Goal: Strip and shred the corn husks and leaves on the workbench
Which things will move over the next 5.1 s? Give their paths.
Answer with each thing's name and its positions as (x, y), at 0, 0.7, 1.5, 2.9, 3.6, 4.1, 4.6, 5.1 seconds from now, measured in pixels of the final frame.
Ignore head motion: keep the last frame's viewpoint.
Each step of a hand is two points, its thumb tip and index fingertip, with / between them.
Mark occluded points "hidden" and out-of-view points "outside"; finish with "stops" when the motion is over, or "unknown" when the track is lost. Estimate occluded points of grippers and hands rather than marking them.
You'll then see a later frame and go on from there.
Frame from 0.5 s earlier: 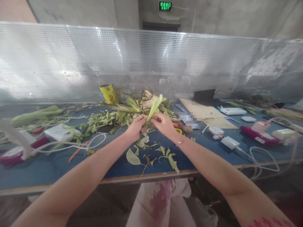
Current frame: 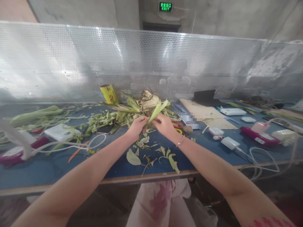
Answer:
right hand: (152, 121)/(151, 123) (153, 122)/(153, 126) (152, 122)/(157, 127) (154, 119)/(152, 124) stops

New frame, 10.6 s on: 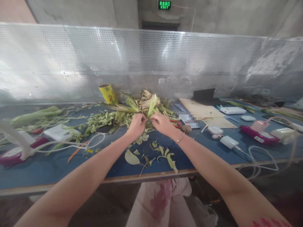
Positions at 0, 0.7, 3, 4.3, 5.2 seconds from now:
long pale green corn husk: (151, 109) (147, 115) (145, 115) (148, 120) (148, 121)
right hand: (154, 120)/(149, 121) (149, 121)/(148, 122) (154, 114)/(153, 114) (152, 121)/(151, 126) (151, 123)/(150, 128)

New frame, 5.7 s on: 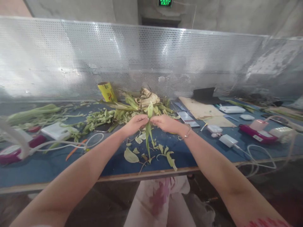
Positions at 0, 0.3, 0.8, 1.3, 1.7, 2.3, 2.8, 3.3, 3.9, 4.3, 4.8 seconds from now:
long pale green corn husk: (149, 119) (150, 120) (149, 111) (165, 110) (158, 104) (156, 106) (151, 105) (153, 105) (149, 114) (148, 115) (149, 112)
scissors with red and yellow handles: (174, 123) (174, 123) (174, 123) (174, 123) (174, 123) (174, 123) (174, 123) (174, 123) (174, 123) (164, 126) (164, 121)
left hand: (151, 119)/(144, 125) (151, 119)/(144, 125) (146, 111)/(139, 119) (149, 118)/(147, 119) (152, 120)/(149, 119) (148, 119)/(147, 119) (146, 116)/(144, 121) (147, 113)/(144, 118) (150, 118)/(149, 117) (148, 119)/(147, 117) (145, 115)/(147, 116)
right hand: (153, 122)/(150, 127) (152, 121)/(151, 125) (152, 120)/(153, 121) (156, 118)/(156, 115) (152, 118)/(154, 118) (152, 117)/(153, 120) (150, 118)/(150, 120) (152, 115)/(153, 117) (161, 113)/(158, 114) (166, 128)/(167, 125) (167, 123)/(168, 124)

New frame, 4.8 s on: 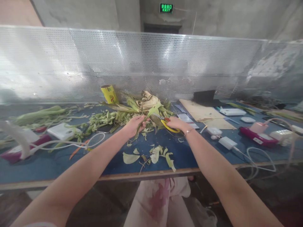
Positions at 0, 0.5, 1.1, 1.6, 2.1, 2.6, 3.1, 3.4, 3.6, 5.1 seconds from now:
long pale green corn husk: (150, 114) (142, 113) (141, 109) (141, 110) (141, 109) (136, 109) (133, 108) (134, 105) (137, 105) (140, 107)
scissors with red and yellow handles: (164, 123) (168, 108) (156, 119) (156, 120) (156, 117) (157, 115) (155, 116) (155, 118) (155, 117) (154, 119)
left hand: (145, 117)/(147, 118) (142, 120)/(141, 118) (141, 119)/(140, 114) (142, 120)/(142, 117) (141, 120)/(142, 115) (136, 117)/(137, 115) (134, 114)/(134, 114) (134, 113)/(134, 113) (135, 114)/(136, 113) (138, 115)/(139, 112)
right hand: (167, 125)/(168, 126) (168, 113)/(172, 110) (159, 123)/(160, 116) (159, 123)/(159, 117) (159, 121)/(161, 117) (160, 120)/(164, 117) (158, 122)/(162, 116) (158, 123)/(161, 117) (157, 123)/(161, 117) (157, 123)/(161, 121)

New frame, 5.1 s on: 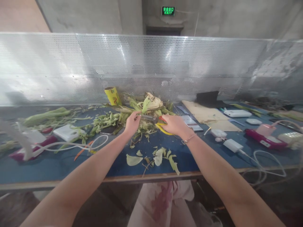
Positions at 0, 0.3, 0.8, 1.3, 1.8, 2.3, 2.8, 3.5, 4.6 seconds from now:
long pale green corn husk: (143, 108) (143, 107) (145, 109) (158, 115) (156, 114) (151, 114) (149, 110) (152, 118) (152, 119)
scissors with red and yellow handles: (157, 120) (160, 119) (164, 125) (166, 129) stops
left hand: (141, 116)/(142, 113) (141, 117)/(141, 114) (144, 120)/(143, 117) (151, 123)/(150, 127) (149, 122)/(149, 123) (148, 126)/(147, 121) (153, 121)/(149, 124) (152, 121)/(153, 132) (151, 120)/(149, 121)
right hand: (160, 125)/(164, 122) (163, 123)/(168, 120) (166, 127)/(169, 125) (158, 118)/(159, 117) (160, 116)/(162, 115) (149, 127)/(146, 127) (161, 115)/(158, 113) (159, 118)/(153, 112) (158, 123)/(156, 112)

